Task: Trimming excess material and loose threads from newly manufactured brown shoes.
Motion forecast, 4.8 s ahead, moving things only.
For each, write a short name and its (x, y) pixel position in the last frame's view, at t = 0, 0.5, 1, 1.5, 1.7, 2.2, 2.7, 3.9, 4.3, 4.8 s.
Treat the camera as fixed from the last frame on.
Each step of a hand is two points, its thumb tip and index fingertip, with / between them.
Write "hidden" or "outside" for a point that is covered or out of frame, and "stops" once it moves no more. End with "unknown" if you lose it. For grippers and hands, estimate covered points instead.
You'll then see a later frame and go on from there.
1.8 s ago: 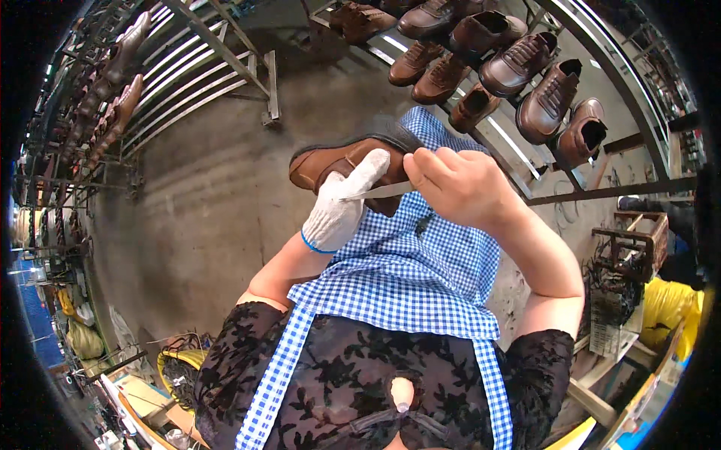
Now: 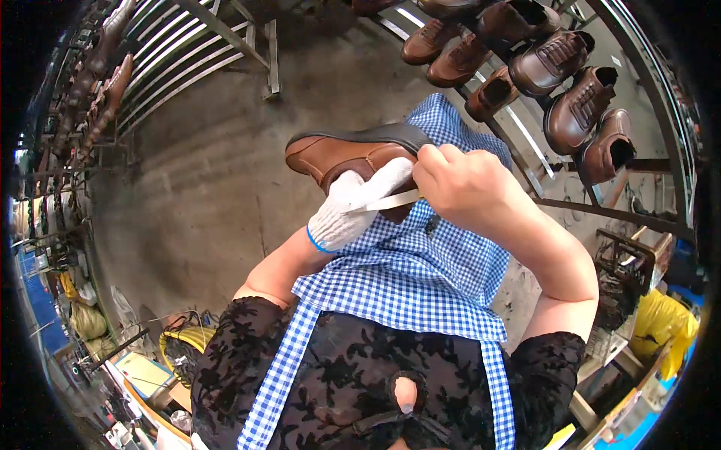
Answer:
brown leather shoe: (355, 160) (383, 168) (341, 136) (356, 142) (363, 156) (368, 157) (349, 147) (389, 15) (396, 13) (396, 13)
brown leather shoe: outside outside outside outside outside outside outside outside outside (324, 71)
yellow-handled trimming knife: (403, 199) (418, 224) (430, 137) hidden hidden hidden (432, 220) (404, 109) (412, 112) (406, 85)
left hand: (384, 188)/(399, 168) (382, 150)/(395, 148) (417, 200)/(423, 176) (299, 120)/(277, 89) (330, 125)/(302, 89) (334, 130)/(298, 90) (301, 89)/(309, 86) (381, 24)/(386, 19) (354, 25)/(354, 20) (313, 50)/(319, 54)
right hand: (438, 183)/(438, 177) (439, 220)/(443, 198) (430, 184)/(423, 138) (475, 175)/(432, 167) (459, 186)/(431, 170) (462, 184)/(430, 185) (451, 173)/(403, 186) (394, 107)/(401, 112) (399, 107)/(403, 114) (391, 92)/(391, 84)

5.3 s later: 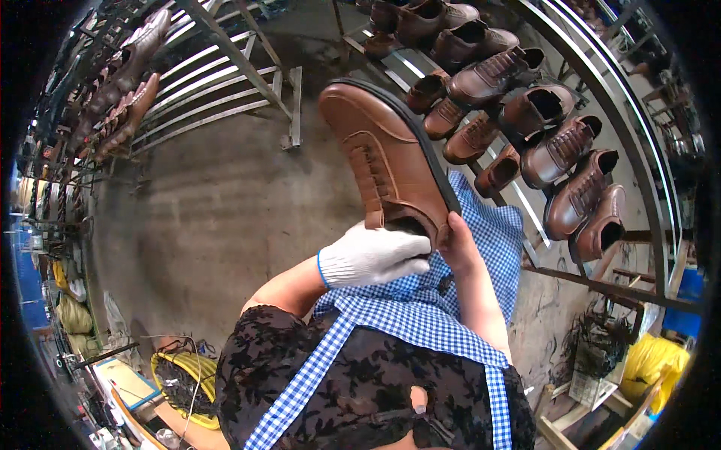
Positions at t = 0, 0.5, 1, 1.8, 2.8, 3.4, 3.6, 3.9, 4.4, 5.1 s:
brown leather shoe: (389, 163) (407, 197) (428, 219) (348, 113) (408, 67) stops
brown leather shoe: (381, 45) (381, 45) (381, 45) (381, 45) (381, 45) (349, 148) (367, 171) (382, 186) (386, 192) (360, 181)
yellow-handled trimming knife: hidden hidden hidden (406, 209) hidden (409, 167) (417, 170) (412, 214) (492, 177) (401, 218)
left hand: (412, 259)/(413, 250) (367, 167)/(345, 131) (380, 170)/(372, 144) (318, 148)/(327, 148) (376, 64)/(373, 59) (329, 131)/(341, 131) (354, 165)/(367, 153) (389, 204)/(392, 183) (385, 200)/(387, 177) (396, 207)/(387, 183)
right hand: (450, 210)/(426, 206) (460, 222)/(427, 216) (488, 255)/(455, 255) (399, 206)/(400, 197) (397, 205)/(397, 199) (391, 178)/(398, 156) (391, 189)/(401, 157) (420, 214)/(417, 192) (463, 179)/(456, 185) (424, 204)/(423, 194)

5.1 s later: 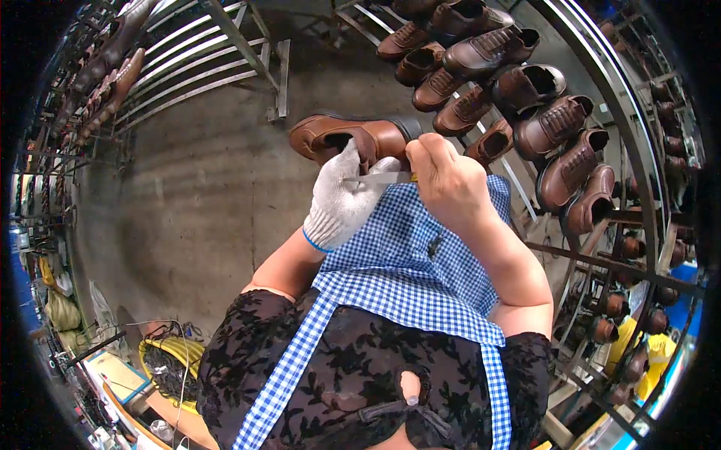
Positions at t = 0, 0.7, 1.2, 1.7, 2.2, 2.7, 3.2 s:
brown leather shoe: (355, 141) (378, 130) (353, 123) (363, 132) (381, 140) (369, 137) (395, 166)
yellow-handled trimming knife: (397, 178) (453, 171) (417, 140) (422, 134) (477, 147) (429, 147) hidden
left hand: (392, 167)/(382, 143) (369, 127)/(375, 114) (383, 136)/(375, 115) (396, 147)/(395, 127) (418, 167)/(420, 151) (405, 227)/(406, 207) (358, 136)/(331, 100)
right hand: (419, 165)/(419, 154) (435, 166)/(439, 142) (429, 175)/(422, 144) (442, 178)/(431, 140) (446, 152)/(454, 129) (446, 181)/(413, 172) (405, 226)/(416, 186)

